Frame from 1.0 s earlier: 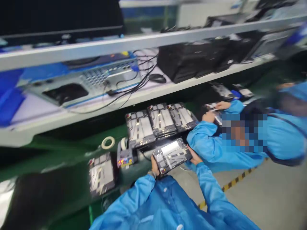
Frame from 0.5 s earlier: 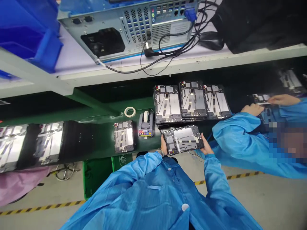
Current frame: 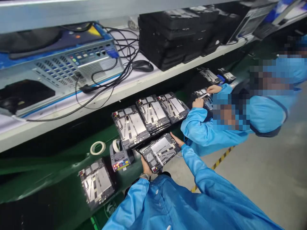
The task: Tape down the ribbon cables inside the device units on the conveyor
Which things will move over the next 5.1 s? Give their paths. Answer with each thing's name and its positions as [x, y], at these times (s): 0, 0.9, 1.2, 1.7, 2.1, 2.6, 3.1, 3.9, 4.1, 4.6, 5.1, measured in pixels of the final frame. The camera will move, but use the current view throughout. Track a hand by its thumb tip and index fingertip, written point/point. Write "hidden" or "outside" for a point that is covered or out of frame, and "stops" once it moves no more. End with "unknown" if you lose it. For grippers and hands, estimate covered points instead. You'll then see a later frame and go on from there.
stack of open tablet units: [160, 153] [139, 204] [78, 225] [66, 209] [75, 203] [81, 201] [81, 201] [75, 205] stops
left hand: [144, 155]/[152, 153] [97, 198]/[112, 191] [55, 196]/[70, 193] [71, 178]/[76, 174] [80, 173]/[83, 172] [40, 177]/[58, 172] [53, 213]/[76, 196] [56, 202]/[54, 195] [54, 203]/[54, 194] stops
right hand: [170, 131]/[167, 135] [158, 179]/[152, 182] [114, 209]/[108, 209] [100, 208]/[93, 205] [104, 203]/[96, 200] [110, 202]/[111, 195] [94, 184]/[91, 188] [100, 188]/[99, 188] [100, 189]/[99, 188] [111, 181]/[111, 180] [123, 177]/[124, 177]

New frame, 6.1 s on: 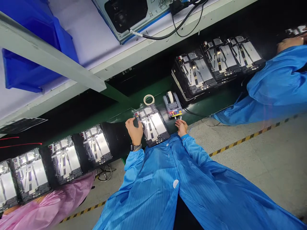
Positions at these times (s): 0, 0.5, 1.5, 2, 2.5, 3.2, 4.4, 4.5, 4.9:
small strip of white tape: [176, 119] [175, 118] [152, 90] [143, 90] [139, 94] [144, 97] [154, 91] [152, 90] [131, 112]
left hand: [139, 122]/[136, 118] [153, 112]/[148, 105] [152, 111]/[149, 106] [152, 110]/[149, 105] [152, 110]/[149, 105] [152, 110]/[148, 106] [154, 111]/[149, 106] [152, 110]/[147, 106] [132, 119]/[130, 116]
right hand: [178, 119]/[180, 120] [177, 118]/[178, 118] [154, 109]/[155, 91] [151, 110]/[146, 92] [151, 109]/[143, 95] [155, 108]/[146, 98] [154, 105]/[157, 93] [154, 104]/[155, 93] [143, 118]/[133, 111]

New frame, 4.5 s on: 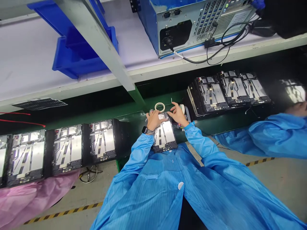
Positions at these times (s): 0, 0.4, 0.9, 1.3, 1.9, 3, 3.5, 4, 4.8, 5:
open tablet unit with ribbon cables: [163, 132] [163, 132] [163, 132] [163, 132] [163, 132] [163, 132] [163, 132] [163, 132] [142, 133] [103, 142]
small strip of white tape: [172, 100] [149, 115] [143, 109] [144, 111] [151, 126] [151, 124] [150, 121] [152, 120] hidden hidden
left hand: [166, 118]/[162, 113] [145, 121]/[143, 118] [150, 123]/[148, 120] [151, 123]/[147, 120] [150, 124]/[146, 118] [151, 124]/[152, 121] [150, 124]/[151, 121] [151, 122]/[151, 120] [128, 135]/[127, 131] [91, 143]/[89, 140]
right hand: [168, 112]/[171, 103] [155, 123]/[149, 115] [153, 120]/[145, 110] [154, 120]/[146, 113] [155, 127]/[151, 124] [157, 123]/[152, 123] [157, 125]/[151, 120] [160, 123]/[155, 122] [155, 140]/[152, 128] [141, 153]/[133, 145]

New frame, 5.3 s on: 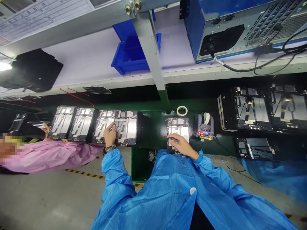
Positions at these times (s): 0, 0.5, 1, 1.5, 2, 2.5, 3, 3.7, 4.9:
small strip of white tape: hidden hidden [202, 140] [202, 141] [198, 124] [190, 109] [192, 106] [183, 110] [171, 118]
right hand: [169, 140]/[166, 137] [208, 134]/[207, 137] [203, 141]/[203, 141] [201, 138]/[205, 141] [196, 128]/[203, 123] [188, 122]/[190, 108] [191, 120]/[191, 108] [187, 124]/[183, 111] [174, 124]/[169, 117]

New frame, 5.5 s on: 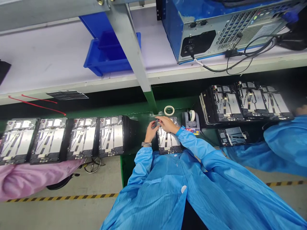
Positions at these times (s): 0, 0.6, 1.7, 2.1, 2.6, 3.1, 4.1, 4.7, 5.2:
small strip of white tape: [154, 116] [159, 124] [160, 127] [159, 126] [160, 124] hidden hidden hidden hidden
small strip of white tape: hidden hidden hidden hidden hidden hidden [193, 138] [191, 138] [184, 133]
left hand: [159, 126]/[156, 121] [159, 125]/[155, 121] [159, 125]/[155, 120] [159, 126]/[160, 123] [159, 125]/[160, 123] [159, 125]/[154, 119] [160, 137]/[157, 136] stops
right hand: [161, 123]/[155, 118] [162, 128]/[160, 122] [162, 130]/[160, 125] [163, 127]/[160, 125] [165, 130]/[160, 126] [185, 129]/[182, 127] [192, 137]/[194, 139] [191, 137]/[195, 139] [183, 139]/[191, 132]

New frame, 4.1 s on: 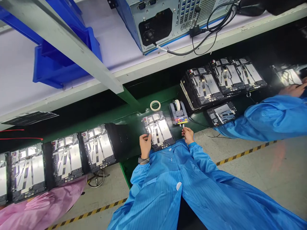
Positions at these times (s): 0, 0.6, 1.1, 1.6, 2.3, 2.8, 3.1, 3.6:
open tablet unit with ribbon cables: [159, 131] [159, 131] [159, 131] [133, 143] [138, 135] stops
small strip of white tape: [183, 127] [181, 127] [171, 125] [168, 120] [172, 127] [166, 113] [172, 105] [180, 112]
left hand: [150, 135]/[147, 135] [150, 136]/[147, 135] [151, 136]/[147, 133] [123, 151]/[121, 147] [137, 136]/[137, 133] [158, 119]/[160, 120] [157, 118]/[158, 119] [153, 119]/[154, 119]
right hand: [182, 126]/[184, 128] [181, 126]/[186, 127] [171, 131]/[178, 122] [165, 135]/[169, 123] [174, 127]/[177, 121] [177, 114]/[172, 111] [182, 110]/[172, 109] [185, 105]/[183, 112]

